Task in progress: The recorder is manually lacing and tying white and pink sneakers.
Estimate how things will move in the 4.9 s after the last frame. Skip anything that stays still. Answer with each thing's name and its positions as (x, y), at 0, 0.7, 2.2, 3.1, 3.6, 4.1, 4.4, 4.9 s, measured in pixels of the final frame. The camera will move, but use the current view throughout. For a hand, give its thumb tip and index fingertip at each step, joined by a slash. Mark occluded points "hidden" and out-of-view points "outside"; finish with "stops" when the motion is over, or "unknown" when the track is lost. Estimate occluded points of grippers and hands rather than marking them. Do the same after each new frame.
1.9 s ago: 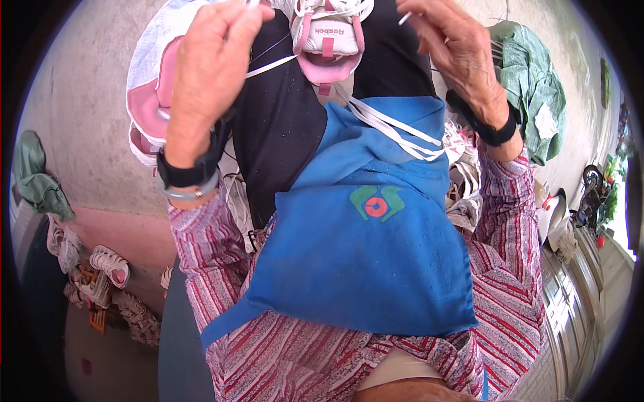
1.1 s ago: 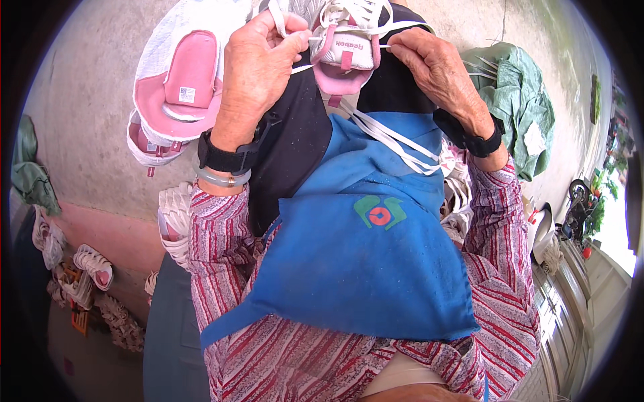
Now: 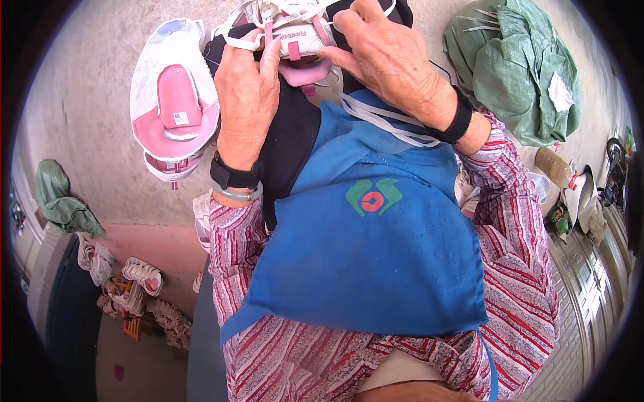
white and pink sneaker upper: (298, 30) (306, 11) outside outside outside outside outside outside
white shoelace: (287, 12) outside outside outside outside outside outside hidden
left hand: (271, 41)/(262, 27) (277, 21)/(275, 24) outside (358, 49)/(344, 49) (349, 42)/(339, 40) (341, 41)/(334, 41) (346, 48)/(334, 52) (332, 41)/(325, 44)
right hand: (333, 44)/(350, 23) (342, 34)/(337, 17) outside outside unknown

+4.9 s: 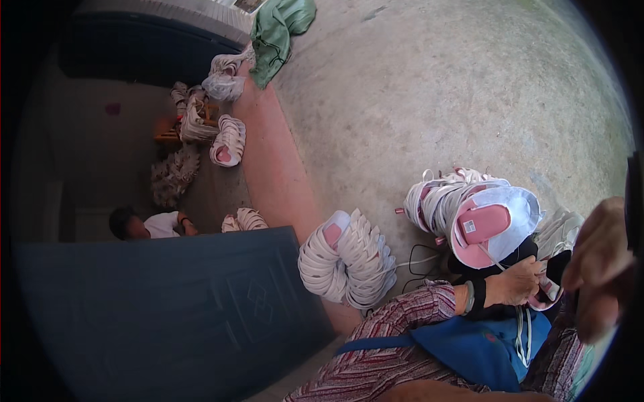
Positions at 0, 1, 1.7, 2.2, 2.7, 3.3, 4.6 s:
white and pink sneaker upper: (553, 246) (551, 273) (556, 273) (554, 271) (550, 263) (549, 260) hidden
white and pink sneaker upper: (493, 223) (493, 223) (493, 223) (493, 223) (493, 223) (493, 223) (550, 266)
white shoelace: hidden hidden (556, 273) (554, 271) (557, 252) (560, 254) hidden
stack of nested sneaker uppers: (443, 203) (443, 203) (443, 203) (443, 203) (443, 203) (443, 203) (527, 260)
left hand: (532, 297)/(530, 293) (528, 311)/(530, 305) (527, 310)/(530, 306) (526, 308)/(526, 304) (518, 288)/(520, 284) (519, 267)/(521, 257) (539, 245)/(555, 209)
right hand: (556, 219)/(589, 125) (561, 265)/(567, 252) (574, 261)/(580, 243) (571, 261)/(577, 244) (577, 268)/(584, 255) (543, 291)/(556, 278) (538, 282)/(556, 260)

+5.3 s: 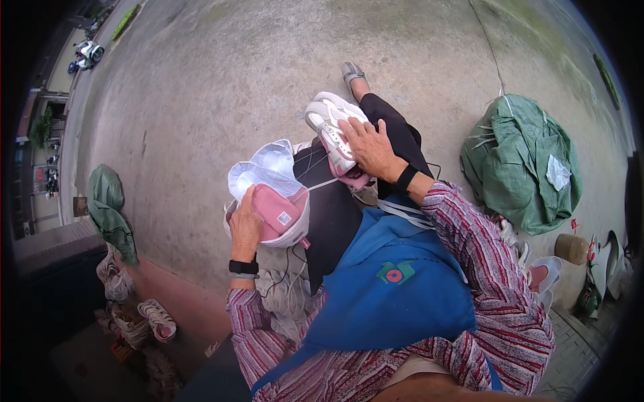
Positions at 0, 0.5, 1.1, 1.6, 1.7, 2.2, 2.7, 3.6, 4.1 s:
white and pink sneaker upper: (340, 139) (338, 144) (333, 140) (330, 152) (335, 146) (337, 144) (330, 142) (349, 141) (345, 138)
stack of nested sneaker uppers: (270, 199) (256, 192) (248, 182) stops
left hand: (255, 204)/(255, 179) (316, 158)/(311, 154) (374, 154)/(373, 155) (340, 131)/(341, 138) (339, 117)/(341, 127) (323, 103)/(323, 109) (307, 114)/(305, 123) (338, 85)/(340, 99) (296, 115)/(296, 118)
right hand: (352, 140)/(345, 119) (349, 146)/(348, 120) (325, 129)/(343, 120) (329, 124)/(335, 121) (350, 113)/(352, 110) (360, 172)/(359, 142) (361, 164)/(358, 136) (374, 152)/(368, 129) (364, 133)/(362, 128)

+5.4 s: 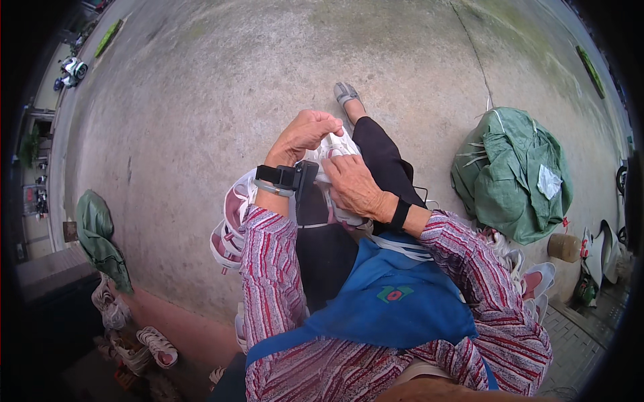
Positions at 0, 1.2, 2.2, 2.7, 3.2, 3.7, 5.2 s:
left hand: (344, 121)/(340, 132) (343, 145)/(349, 145) (338, 202)/(316, 187) (350, 198)/(331, 169) (348, 204)/(327, 173) (325, 209)/(319, 196) (401, 230)/(400, 219)
right hand: (334, 185)/(327, 164) (319, 225)/(324, 215) (329, 136)/(341, 137) (366, 184)/(357, 167) (368, 181)/(354, 165) (354, 197)/(334, 179) (417, 206)/(415, 206)

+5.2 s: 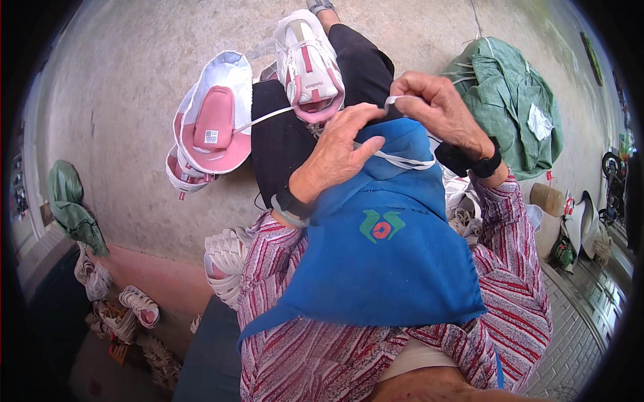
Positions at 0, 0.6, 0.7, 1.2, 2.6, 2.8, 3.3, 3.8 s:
white shoelace: (394, 103) (340, 27) (220, 81) (107, 326) (297, 111) (317, 150) (269, 206) (280, 212)
left hand: (380, 132)/(379, 120) (326, 91)/(337, 77) (177, 131)/(208, 142) (91, 317)/(104, 317) (200, 148)/(206, 138) (129, 193)/(121, 175) unknown

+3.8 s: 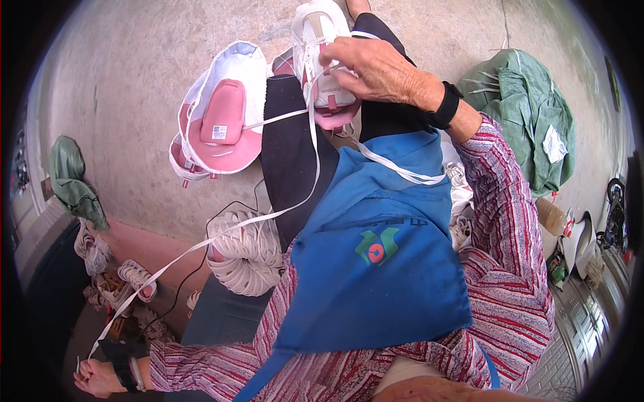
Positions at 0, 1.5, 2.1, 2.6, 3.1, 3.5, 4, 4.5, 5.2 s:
white shoelace: (287, 209) (262, 43) (267, 42) (274, 43) (273, 43) (273, 42) (275, 48) (263, 48) (270, 43)
right hand: (335, 74)/(335, 64) (349, 79)/(349, 63) (340, 51)/(338, 47) (336, 48)/(341, 46) (332, 55)/(333, 51) (327, 62)/(328, 57) (319, 58)/(323, 50) (291, 51)/(291, 62) (317, 47)/(304, 42)

